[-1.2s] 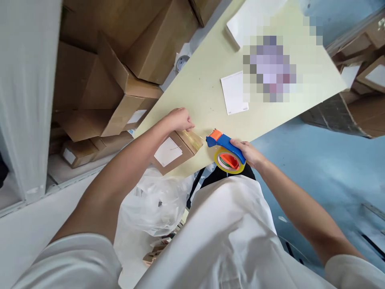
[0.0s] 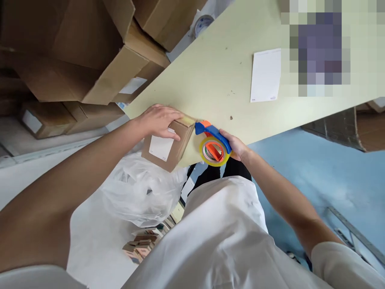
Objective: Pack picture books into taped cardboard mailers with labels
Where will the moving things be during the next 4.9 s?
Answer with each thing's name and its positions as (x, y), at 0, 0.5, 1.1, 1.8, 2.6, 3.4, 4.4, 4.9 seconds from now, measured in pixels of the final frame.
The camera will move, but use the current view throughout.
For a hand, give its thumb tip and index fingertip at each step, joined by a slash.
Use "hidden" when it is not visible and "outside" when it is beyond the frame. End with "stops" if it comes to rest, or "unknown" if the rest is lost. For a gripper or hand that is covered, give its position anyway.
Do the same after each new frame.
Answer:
small brown cardboard mailer box: (167, 143) (170, 127) (174, 128) (175, 124) (166, 123) (175, 123) (171, 126) (151, 141)
orange and blue tape dispenser with yellow tape: (213, 144) (195, 100) (217, 125) (216, 129) (223, 149) (198, 99) (220, 144) (204, 135)
left hand: (180, 134)/(184, 118) (176, 107)/(175, 85) (177, 105)/(174, 85) (155, 105)/(142, 93) (181, 111)/(167, 89) (177, 115)/(162, 88) (168, 122)/(144, 106) (179, 131)/(168, 118)
right hand: (219, 129)/(209, 136) (198, 76)/(197, 86) (228, 133)/(217, 109) (224, 140)/(222, 114) (230, 159)/(228, 132) (208, 104)/(197, 81) (225, 152)/(226, 128) (206, 134)/(199, 121)

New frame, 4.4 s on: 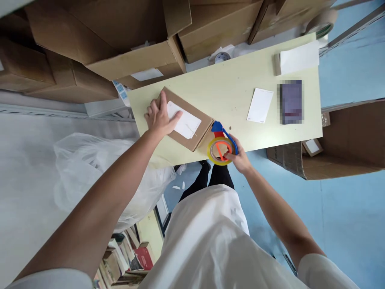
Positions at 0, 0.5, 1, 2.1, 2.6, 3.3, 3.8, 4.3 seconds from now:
small brown cardboard mailer box: (180, 120) (155, 128) (152, 126) (170, 135) (183, 128) (181, 130) (181, 131) (190, 127)
orange and blue tape dispenser with yellow tape: (221, 145) (212, 136) (215, 125) (254, 117) hidden hidden hidden hidden
left hand: (179, 115)/(162, 94) (188, 125)/(178, 112) (186, 123)/(178, 115) (156, 140)/(141, 135) (169, 137)/(158, 125) (172, 154)/(155, 135) (168, 153)/(164, 141) (165, 136)/(168, 136)
right hand: (223, 154)/(227, 134) (213, 133)/(206, 123) (215, 120)/(199, 120) (276, 141)/(266, 99) unknown

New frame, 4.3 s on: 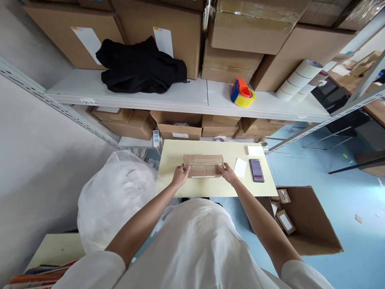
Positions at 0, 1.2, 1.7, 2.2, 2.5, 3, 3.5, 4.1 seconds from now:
white shipping label: (240, 167) (240, 167) (240, 167) (239, 167) (242, 171) (242, 167) (243, 163) (235, 153)
left hand: (188, 167)/(188, 169) (208, 170)/(205, 164) (226, 174)/(226, 170) (233, 182)/(234, 178) (233, 182)/(233, 179) (239, 176)/(238, 170) (241, 162)/(239, 162) (238, 151)/(236, 143)
right hand: (218, 167)/(220, 165) (227, 171)/(225, 165) (240, 178)/(238, 167) (242, 176)/(238, 176) (242, 174)/(239, 175) (243, 173)/(243, 176) (245, 176)/(245, 173) (241, 163)/(238, 166)

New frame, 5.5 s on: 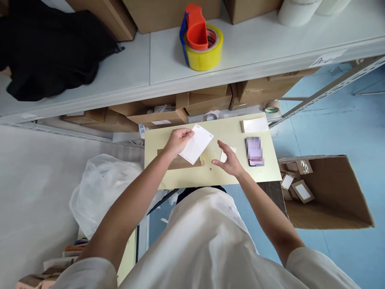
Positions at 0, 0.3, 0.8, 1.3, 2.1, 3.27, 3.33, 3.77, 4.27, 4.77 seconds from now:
white shipping label: (196, 144) (194, 155) (151, 177) (144, 181) (140, 187) (156, 193) (158, 188) (197, 152) (210, 151) (169, 167)
translucent label backing paper: hidden hidden hidden hidden hidden (148, 176) (147, 170) (161, 146) hidden hidden
left hand: (197, 132)/(195, 136) (180, 167)/(183, 162) (139, 196)/(149, 190) (134, 200)/(145, 197) (145, 208)/(152, 207) (148, 194)/(150, 197) (148, 188)/(149, 192) (142, 144)/(141, 148) unknown
right hand: (213, 162)/(216, 143) (199, 152)/(208, 137) (155, 193)/(147, 190) (150, 197)/(143, 193) (150, 211)/(148, 203) (161, 193)/(165, 195) (166, 187)/(169, 191) (213, 160)/(216, 162) (217, 157)/(220, 159) (176, 173)/(178, 173)

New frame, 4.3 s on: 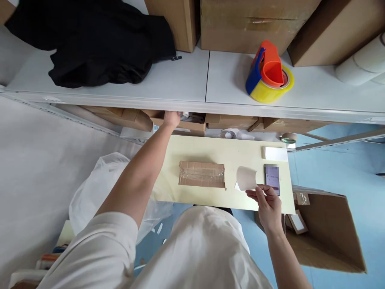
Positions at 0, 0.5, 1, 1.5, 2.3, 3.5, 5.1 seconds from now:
small brown cardboard mailer box: (202, 174) (202, 174) (202, 174) (202, 174) (204, 170) hidden (302, 229)
white shipping label: (246, 178) (213, 192) (204, 215) (202, 182) (202, 174) hidden outside
right hand: (257, 188)/(256, 189) (223, 202)/(221, 200) (223, 216)/(225, 213) (216, 183)/(217, 183) (219, 176)/(227, 165) unknown

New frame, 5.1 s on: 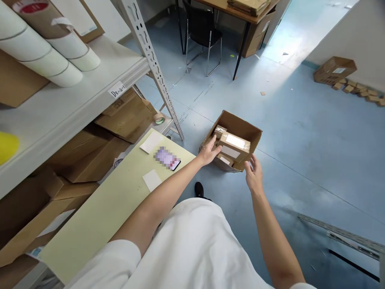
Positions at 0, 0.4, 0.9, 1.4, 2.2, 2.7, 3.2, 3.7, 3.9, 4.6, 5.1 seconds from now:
left hand: (219, 147)/(214, 136) (165, 190)/(163, 186) (155, 233)/(157, 233) (133, 265)/(135, 258) outside outside outside outside outside outside outside
right hand: (246, 163)/(252, 155) (197, 172)/(195, 163) (169, 171)/(168, 163) (155, 191)/(153, 183) outside outside outside outside outside outside outside

